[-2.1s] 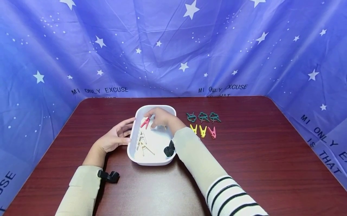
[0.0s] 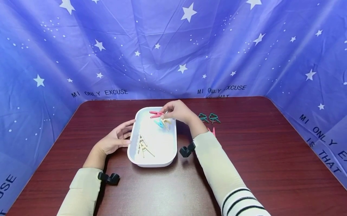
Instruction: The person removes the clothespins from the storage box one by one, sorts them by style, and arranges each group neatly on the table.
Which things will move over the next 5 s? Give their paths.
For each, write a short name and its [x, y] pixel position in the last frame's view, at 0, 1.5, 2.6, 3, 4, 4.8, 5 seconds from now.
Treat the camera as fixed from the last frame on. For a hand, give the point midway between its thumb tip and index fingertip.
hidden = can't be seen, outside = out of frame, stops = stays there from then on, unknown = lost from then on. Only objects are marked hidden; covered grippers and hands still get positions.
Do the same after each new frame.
pink clothespin: [156, 115] [188, 115] [213, 121] [218, 126] [220, 132] stops
right hand: [163, 116] [193, 121] [217, 128] [223, 132] [226, 133] [208, 120] [202, 119]

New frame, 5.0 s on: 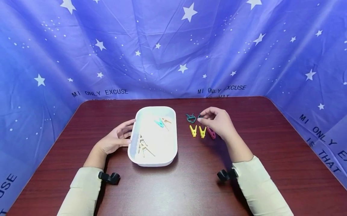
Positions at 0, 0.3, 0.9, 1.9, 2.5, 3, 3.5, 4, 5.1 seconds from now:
light blue clothespin: [160, 124] [160, 124] [160, 124] [160, 124] [160, 124] [156, 125] [152, 126] [150, 128] [152, 116]
right hand: [203, 118] [192, 115] [174, 112] [160, 113] [157, 118] [156, 121] [154, 122] [153, 127] [157, 117]

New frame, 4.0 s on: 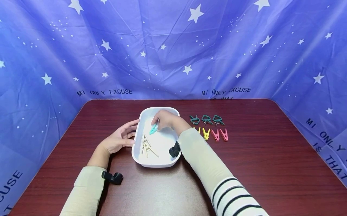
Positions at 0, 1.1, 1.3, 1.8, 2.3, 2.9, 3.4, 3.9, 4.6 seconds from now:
light blue clothespin: [154, 129] [157, 117] [160, 117] [167, 119] [179, 119] [201, 121] [216, 123] [231, 126] [235, 132]
right hand: [157, 128] [161, 117] [164, 118] [172, 121] [183, 122] [205, 123] [219, 127] [234, 129] [238, 136]

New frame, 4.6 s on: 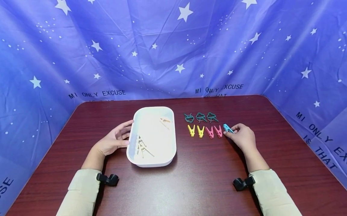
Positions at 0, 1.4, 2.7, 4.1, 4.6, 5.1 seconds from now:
right hand: [232, 132] [203, 119] [161, 115] [141, 126] [142, 136] [146, 140]

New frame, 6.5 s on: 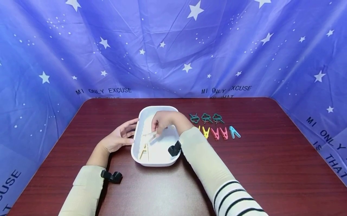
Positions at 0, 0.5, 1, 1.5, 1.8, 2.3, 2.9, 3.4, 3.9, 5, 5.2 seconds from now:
large off-white clothespin: [151, 136] [153, 125] [159, 120] [168, 120] [176, 121] [187, 125] [194, 142] [198, 149] stops
right hand: [157, 135] [160, 126] [165, 124] [172, 123] [176, 118] [188, 120] [197, 136] [201, 145] [202, 144] [187, 130] [182, 128]

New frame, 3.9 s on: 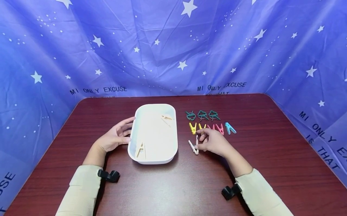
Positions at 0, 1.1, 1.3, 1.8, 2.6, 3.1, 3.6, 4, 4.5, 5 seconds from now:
large cream clothespin: [142, 149] [142, 149] [142, 149] [142, 149] [142, 149] [142, 149] [141, 149] [141, 149] [141, 146] [146, 135]
right hand: [199, 141] [183, 127] [178, 125] [160, 122] [145, 127] [142, 138] [144, 147] [146, 147] [146, 142] [152, 131]

